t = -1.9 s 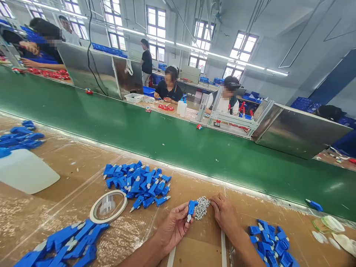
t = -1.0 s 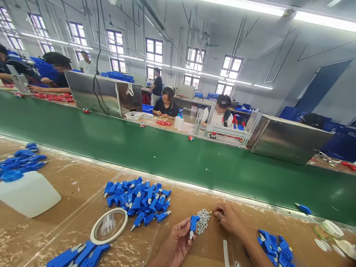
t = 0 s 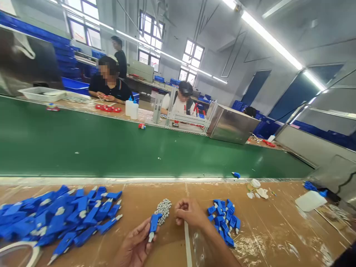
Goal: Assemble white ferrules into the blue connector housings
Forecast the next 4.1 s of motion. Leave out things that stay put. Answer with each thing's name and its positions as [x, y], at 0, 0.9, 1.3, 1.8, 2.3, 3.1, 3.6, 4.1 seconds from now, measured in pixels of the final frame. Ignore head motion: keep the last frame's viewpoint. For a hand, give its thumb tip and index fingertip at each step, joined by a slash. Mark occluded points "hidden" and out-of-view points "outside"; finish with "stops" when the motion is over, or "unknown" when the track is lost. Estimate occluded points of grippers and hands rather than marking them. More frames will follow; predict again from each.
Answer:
blue connector housing with white tip: [154, 225] [165, 229] [166, 229] [165, 232] [168, 235] [164, 220] outside hidden
left hand: [154, 229]/[155, 218] [162, 229]/[167, 219] [164, 232]/[168, 219] [163, 235]/[166, 221] [164, 240]/[171, 223] [159, 224]/[163, 209] outside [99, 199]/[102, 193]

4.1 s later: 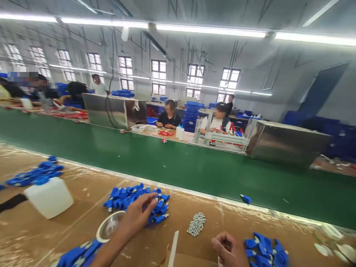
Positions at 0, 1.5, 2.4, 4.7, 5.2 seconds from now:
blue connector housing with white tip: hidden [192, 217] [189, 212] [180, 204] [189, 217]
left hand: [157, 198]/[159, 195] [191, 216]/[196, 211] [190, 210]/[191, 207] [180, 205]/[180, 202] [189, 216]/[192, 208]

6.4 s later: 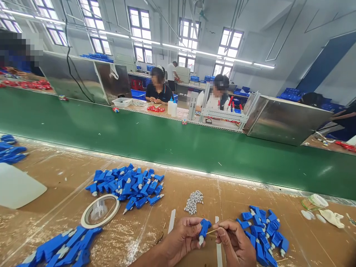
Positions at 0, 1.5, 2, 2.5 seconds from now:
blue connector housing with white tip: [204, 229] [205, 233] [193, 210] [190, 203]
left hand: [205, 226]/[211, 228] [206, 229]/[211, 226] [193, 208]/[198, 204] [190, 201]/[194, 199]
right hand: [219, 229]/[215, 229] [217, 238]/[213, 236] unknown

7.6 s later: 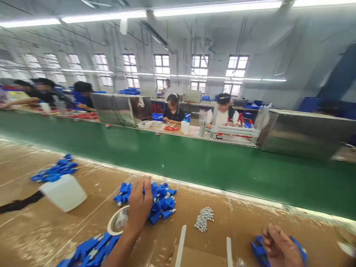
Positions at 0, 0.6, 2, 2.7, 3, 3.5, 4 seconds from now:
blue connector housing with white tip: hidden [298, 250] [205, 241] [204, 247] [205, 254] [208, 262] [207, 263]
thin wooden stick: hidden hidden hidden hidden hidden [222, 263] [218, 255]
left hand: [152, 182]/[156, 179] [210, 212]/[214, 215] [208, 238]/[211, 239] [207, 240]/[210, 244] [208, 246]/[208, 251] [211, 251]/[215, 263] [211, 251]/[210, 266]
right hand: [275, 227]/[275, 235] [280, 229]/[279, 237] outside outside outside [229, 253]/[225, 259] [223, 253]/[219, 256]

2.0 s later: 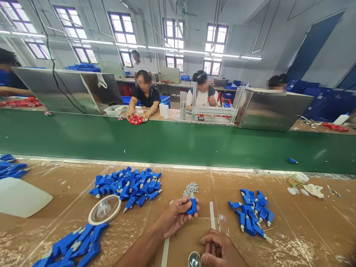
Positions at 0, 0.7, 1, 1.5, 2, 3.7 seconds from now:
blue connector housing with white tip: [192, 206] [192, 210] [193, 215] [196, 220] [195, 221] [178, 199]
left hand: [195, 203]/[198, 204] [194, 205]/[197, 207] [195, 209]/[195, 213] [198, 212]/[202, 220] [197, 212]/[198, 222] [180, 194]/[184, 194]
right hand: [200, 256]/[199, 246] [192, 264]/outside [193, 261]/[193, 266] [212, 210]/[210, 215] [208, 211]/[205, 214] [199, 252]/[192, 251]

